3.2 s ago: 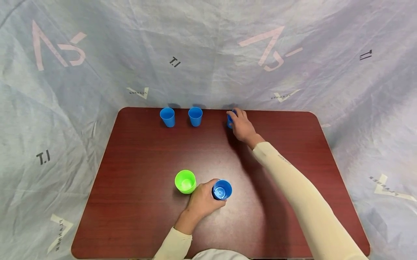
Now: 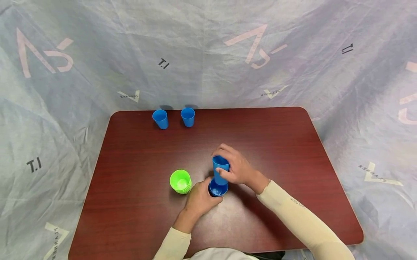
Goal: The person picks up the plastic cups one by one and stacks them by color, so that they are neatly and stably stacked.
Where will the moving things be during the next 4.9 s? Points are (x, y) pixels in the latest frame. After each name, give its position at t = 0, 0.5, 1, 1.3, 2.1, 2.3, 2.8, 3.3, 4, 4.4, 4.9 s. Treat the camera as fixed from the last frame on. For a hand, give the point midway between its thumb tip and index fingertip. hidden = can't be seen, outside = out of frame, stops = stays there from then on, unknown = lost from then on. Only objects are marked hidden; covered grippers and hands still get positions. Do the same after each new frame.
blue plastic cup: (221, 170) (219, 177) (217, 183) stops
right hand: (215, 164) (213, 173) (211, 183) (211, 187) (210, 189) (209, 187) (209, 180) (206, 170) (201, 153) (197, 144) (193, 139)

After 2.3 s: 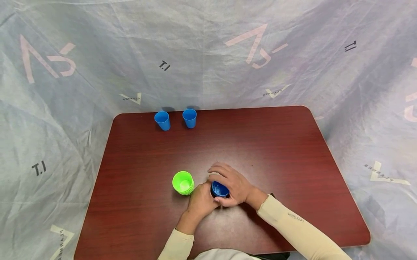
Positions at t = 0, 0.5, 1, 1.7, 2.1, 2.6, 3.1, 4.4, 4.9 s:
right hand: (211, 189) (211, 181) (209, 171) (203, 154) (199, 145) (195, 140) (191, 135) (185, 124) (184, 120)

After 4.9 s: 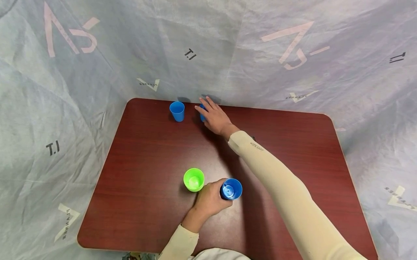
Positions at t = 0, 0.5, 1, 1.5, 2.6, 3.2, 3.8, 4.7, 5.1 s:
blue plastic cup: (203, 113) (203, 113) (204, 112) (206, 114) (213, 120) (222, 130) (226, 137) (234, 157) (238, 168)
right hand: (200, 114) (202, 112) (205, 114) (208, 117) (214, 128) (223, 138) (229, 147) (243, 170) (247, 182)

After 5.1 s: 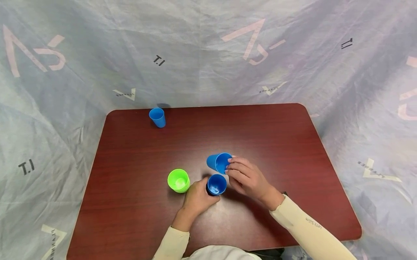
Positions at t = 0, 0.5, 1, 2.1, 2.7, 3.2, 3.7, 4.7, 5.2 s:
blue plastic cup: (220, 163) (221, 176) (219, 181) (217, 184) stops
right hand: (228, 174) (230, 187) (229, 191) (223, 193) (217, 192) (209, 187) (202, 181) (198, 175) (188, 157)

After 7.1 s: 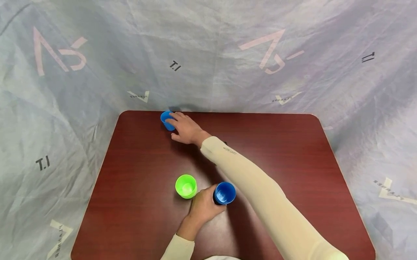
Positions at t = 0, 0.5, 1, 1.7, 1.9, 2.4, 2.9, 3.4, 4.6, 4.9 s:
blue plastic cup: (167, 121) (167, 121) (168, 119) (170, 120) (172, 121) (183, 128) (188, 131) (190, 139) (201, 151) (207, 158)
right hand: (168, 127) (162, 124) (165, 124) (166, 124) (168, 126) (179, 132) (183, 135) (184, 142) (192, 145) (197, 149)

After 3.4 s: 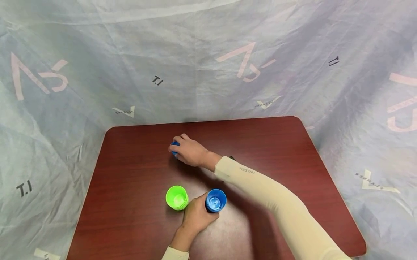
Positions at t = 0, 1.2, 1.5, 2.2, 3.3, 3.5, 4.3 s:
blue plastic cup: (176, 149) (186, 161) (191, 167) (202, 175) (216, 194) (217, 197) (217, 205)
right hand: (172, 153) (179, 156) (184, 159) (194, 169) (208, 189) (208, 194) (208, 205)

